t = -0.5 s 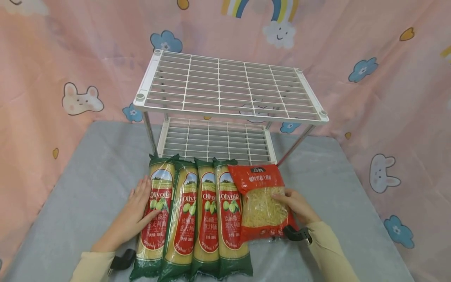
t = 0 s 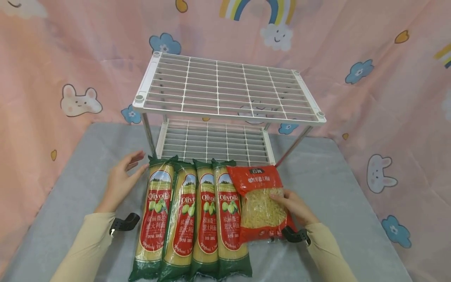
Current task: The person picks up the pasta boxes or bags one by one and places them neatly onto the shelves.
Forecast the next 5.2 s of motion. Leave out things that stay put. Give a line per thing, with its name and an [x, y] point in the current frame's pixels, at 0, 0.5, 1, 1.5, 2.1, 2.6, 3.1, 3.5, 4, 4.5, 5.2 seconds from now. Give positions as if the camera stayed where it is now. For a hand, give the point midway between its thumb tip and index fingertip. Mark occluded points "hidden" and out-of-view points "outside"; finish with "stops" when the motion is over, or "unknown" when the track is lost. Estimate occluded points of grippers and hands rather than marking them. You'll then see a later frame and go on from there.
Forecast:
red bag of fusilli pasta: [261, 203] [262, 203] [261, 202] [262, 203] [266, 203] [267, 201] [267, 199] [266, 194] [263, 186] [255, 173] [240, 146]
left hand: [154, 158] [158, 140] stops
right hand: [276, 193] [276, 194] [274, 194] [277, 194] [281, 192] [283, 190] [284, 186] [286, 179] [285, 170] [281, 155] [266, 123]

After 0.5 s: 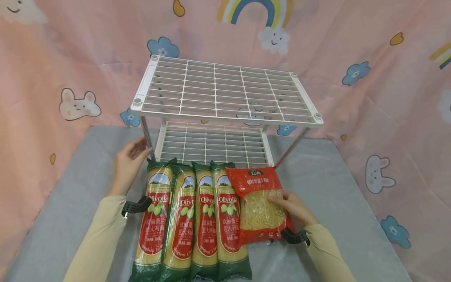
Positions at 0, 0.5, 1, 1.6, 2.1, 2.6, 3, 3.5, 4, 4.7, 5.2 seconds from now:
red bag of fusilli pasta: [261, 204] [260, 204] [261, 204] [265, 204] [266, 203] [265, 200] [264, 195] [261, 188] [253, 174] [238, 147] [239, 147]
left hand: [157, 143] [159, 141] [160, 141] [159, 142] [159, 142] [159, 142] [159, 142] [159, 142] [159, 142] [159, 142] [168, 158]
right hand: [275, 195] [273, 195] [276, 195] [280, 194] [282, 191] [283, 188] [284, 180] [283, 171] [279, 157] [264, 125] [263, 121]

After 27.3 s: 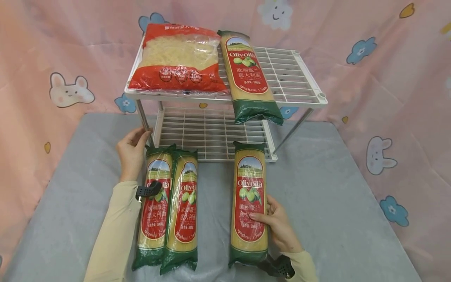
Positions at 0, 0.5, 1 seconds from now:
green Olivoilà spaghetti pack: [249, 204] [266, 202] [285, 200]
right hand: [257, 202] [273, 201] [292, 198]

